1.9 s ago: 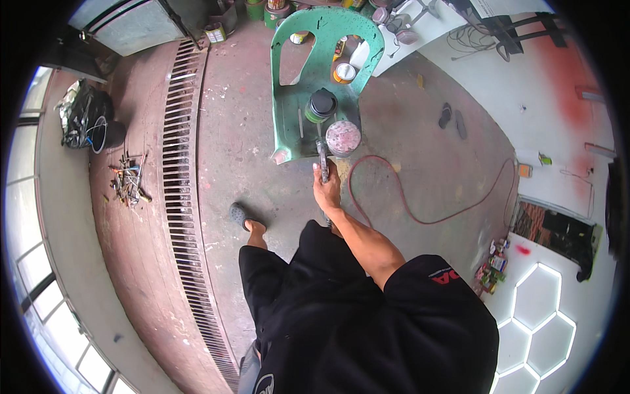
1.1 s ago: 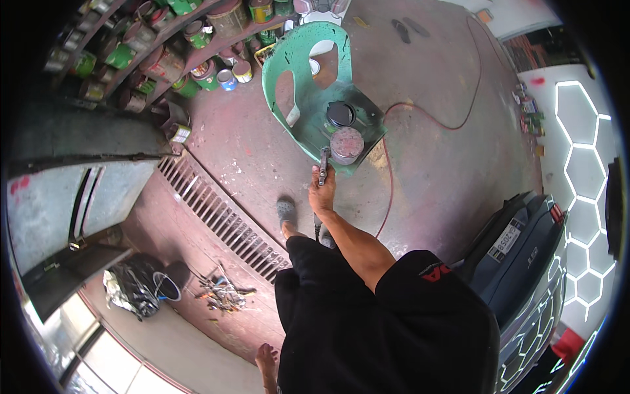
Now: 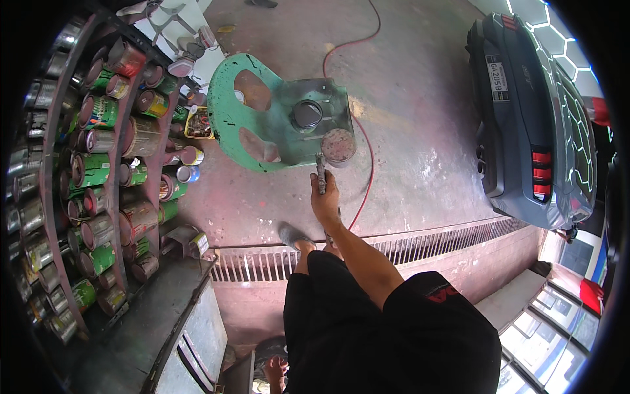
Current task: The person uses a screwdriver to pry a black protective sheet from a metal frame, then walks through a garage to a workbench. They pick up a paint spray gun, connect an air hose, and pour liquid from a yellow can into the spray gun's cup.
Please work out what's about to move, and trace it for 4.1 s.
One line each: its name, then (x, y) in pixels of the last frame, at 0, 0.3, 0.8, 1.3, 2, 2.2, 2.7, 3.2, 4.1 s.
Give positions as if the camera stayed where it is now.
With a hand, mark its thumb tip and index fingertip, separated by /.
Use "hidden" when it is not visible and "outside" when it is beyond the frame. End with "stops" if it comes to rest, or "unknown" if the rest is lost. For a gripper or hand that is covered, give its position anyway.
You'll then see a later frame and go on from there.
metal paint spray gun with cup: (324, 165) (328, 146) (362, 106) (312, 65) (361, 93) (363, 134) (419, 117) (372, 93) (299, 58)
round paint-speckled cup lid: (339, 145) (334, 106) (376, 67) (302, 33) (357, 51) (355, 91) (427, 84) (339, 68) (258, 59)
red air hose: (370, 153) (369, 158) (348, 50) (373, 192) (386, 200) (405, 206) (401, 112) (372, 38) (372, 3)
left hand: (280, 357)/(280, 357) (269, 343)/(271, 343) (277, 346)/(278, 344) (279, 350)/(281, 348) (279, 345)/(274, 340) (280, 336)/(277, 333) (332, 299)/(328, 296) (374, 248)/(373, 249) (460, 170)/(458, 177)
right hand: (313, 178)/(323, 172) (319, 158)/(324, 167) (347, 112)/(350, 125) (300, 78)/(318, 91) (351, 108)/(359, 114) (363, 150)/(367, 157) (418, 124)/(412, 130) (388, 99)/(388, 98) (311, 56)/(306, 60)

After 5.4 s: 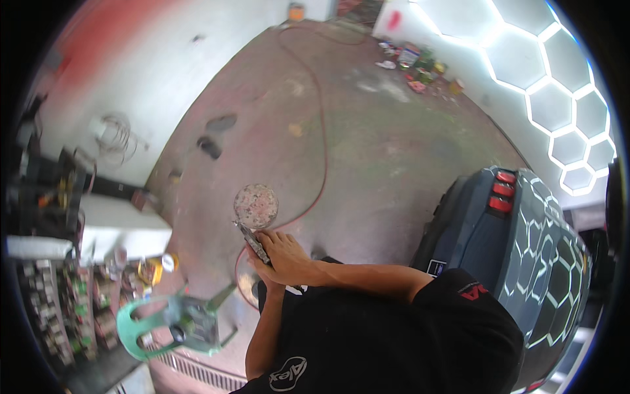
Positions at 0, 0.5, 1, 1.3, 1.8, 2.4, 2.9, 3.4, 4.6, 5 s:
metal paint spray gun with cup: (252, 237) (363, 146) (391, 96) (391, 71) (380, 62) (363, 52) (337, 54) (269, 125) outside outside
round paint-speckled cup lid: (256, 205) (408, 110) (432, 62) (465, 58) (452, 122) (419, 49) (356, 22) (247, 99) outside outside
red air hose: (320, 192) (330, 108) (333, 95) (333, 77) (332, 68) (259, 125) (219, 202) (231, 235) (264, 275) (247, 310)
left hand: (265, 252)/(260, 230) (369, 155)/(366, 146) (385, 105)/(391, 95) (391, 78)/(392, 71) (378, 66)/(376, 59) (363, 58)/(356, 48) (344, 61)/(329, 54) (289, 119)/(272, 126) outside outside
right hand: (252, 261)/(259, 238) (392, 120)/(420, 97) (424, 65)/(429, 53) (468, 55)/(465, 53) (448, 117)/(449, 124) (414, 47)/(414, 47) (356, 27)/(342, 15) (300, 26)/(252, 33) (290, 381)/(286, 378) outside

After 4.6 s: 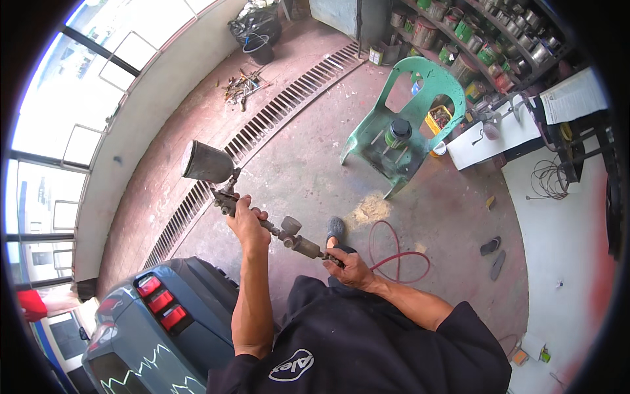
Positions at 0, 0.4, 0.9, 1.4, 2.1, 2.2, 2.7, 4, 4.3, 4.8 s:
metal paint spray gun with cup: (226, 197) (201, 145) (184, 100) (211, 71) (288, 35) (302, 29) (351, 34) (389, 37) stops
round paint-speckled cup lid: (188, 160) (175, 115) (168, 79) (225, 54) (296, 7) outside (326, 46) (321, 42) stops
red air hose: (394, 257) (362, 194) (319, 207) (305, 169) stops
left hand: (246, 199)/(238, 194) (217, 148)/(212, 145) (193, 102)/(192, 100) (212, 80)/(215, 75) (275, 39)/(287, 34) (293, 33)/(300, 32) (346, 39)/(348, 38) (383, 39)/(385, 37) stops
right hand: (325, 264)/(325, 256) (279, 205)/(281, 200) (263, 151)/(271, 149) (247, 69)/(265, 66) (285, 8)/(305, 2) outside/(334, 1) (337, 50)/(333, 50) (328, 48)/(323, 50) stops

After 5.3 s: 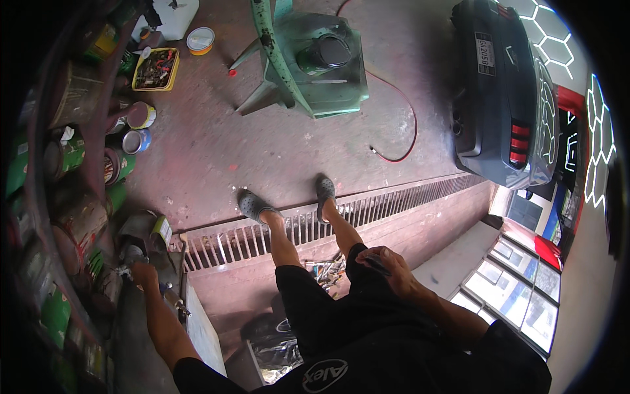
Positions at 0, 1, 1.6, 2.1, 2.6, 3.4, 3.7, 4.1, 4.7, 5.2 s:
metal paint spray gun with cup: (129, 266) (127, 269) (126, 268) (126, 268) (125, 268) (175, 268) (256, 232) (363, 186) (369, 176) (365, 174)
round paint-speckled cup lid: (377, 265) (381, 263) (381, 262) (382, 262) (382, 262) (367, 245) (379, 207) (432, 177) (389, 186) (379, 192)
red air hose: (414, 126) (414, 126) (414, 126) (414, 126) (414, 126) (414, 126) (414, 126) (414, 126) (414, 126) (409, 109)
left hand: (145, 267)/(141, 268) (145, 268)/(135, 271) (143, 269)/(133, 271) (144, 269)/(133, 271) (144, 269)/(133, 273) (179, 278)/(171, 278) (256, 247)/(248, 232) (359, 204)/(357, 184) (366, 187)/(366, 172) (372, 186)/(365, 170)
right hand: (385, 247)/(364, 256) (398, 240)/(374, 250) (398, 240)/(373, 250) unknown

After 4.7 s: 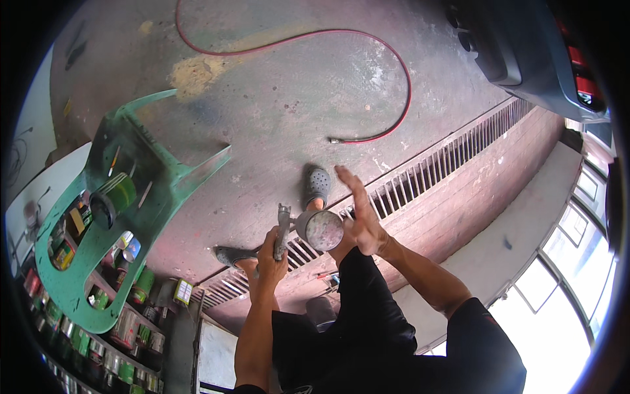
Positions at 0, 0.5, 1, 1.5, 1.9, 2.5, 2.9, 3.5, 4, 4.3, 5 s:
metal paint spray gun with cup: (285, 229) (280, 228) (263, 193) hidden hidden hidden hidden hidden hidden hidden hidden
round paint-speckled cup lid: (324, 230) (310, 243) (281, 190) hidden hidden hidden hidden hidden hidden hidden hidden
red air hose: (384, 44) (379, 39) (343, 8) hidden hidden hidden hidden hidden hidden hidden hidden
left hand: (281, 250)/(277, 228) (296, 239)/(278, 222) (284, 214)/(276, 204) unknown
right hand: (343, 218)/(340, 177) (342, 150)/(343, 138) (356, 118)/(374, 128) unknown

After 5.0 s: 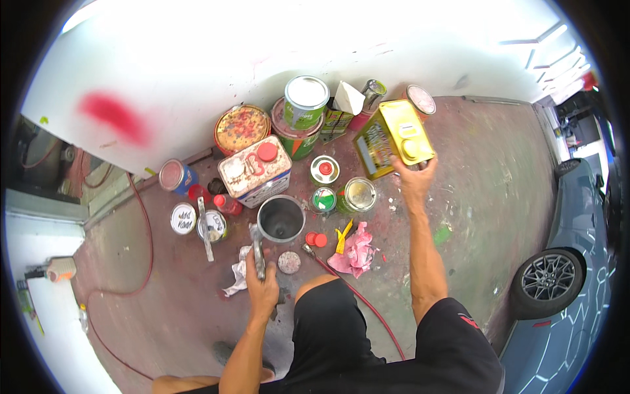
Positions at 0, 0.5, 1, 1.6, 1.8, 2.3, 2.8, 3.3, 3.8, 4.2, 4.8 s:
metal paint spray gun with cup: (261, 246) (295, 219) (303, 221) (306, 221) (307, 221) (303, 213) (256, 272) (253, 295) (238, 292) (259, 277) (270, 267)
round paint-speckled cup lid: (288, 262) (288, 262) (288, 262) (288, 262) (288, 262) (288, 262) (288, 262) (288, 262) (288, 263) (273, 250) (281, 244)
yellow rectangular can: (394, 138) (431, 163) (412, 188) (411, 185) (411, 186) (405, 158) (382, 140) (374, 144) stops
left hand: (270, 265)/(258, 247) (299, 240)/(282, 216) (302, 240)/(290, 217) unknown
right hand: (394, 158)/(422, 145) (440, 203)/(478, 153) (429, 223)/(455, 172) (426, 220)/(447, 172) (426, 219)/(446, 172) (414, 194)/(444, 152) (385, 155)/(409, 146) (344, 223)/(357, 207) (301, 274)/(289, 257) (287, 267)/(280, 229) (293, 257)/(284, 227)

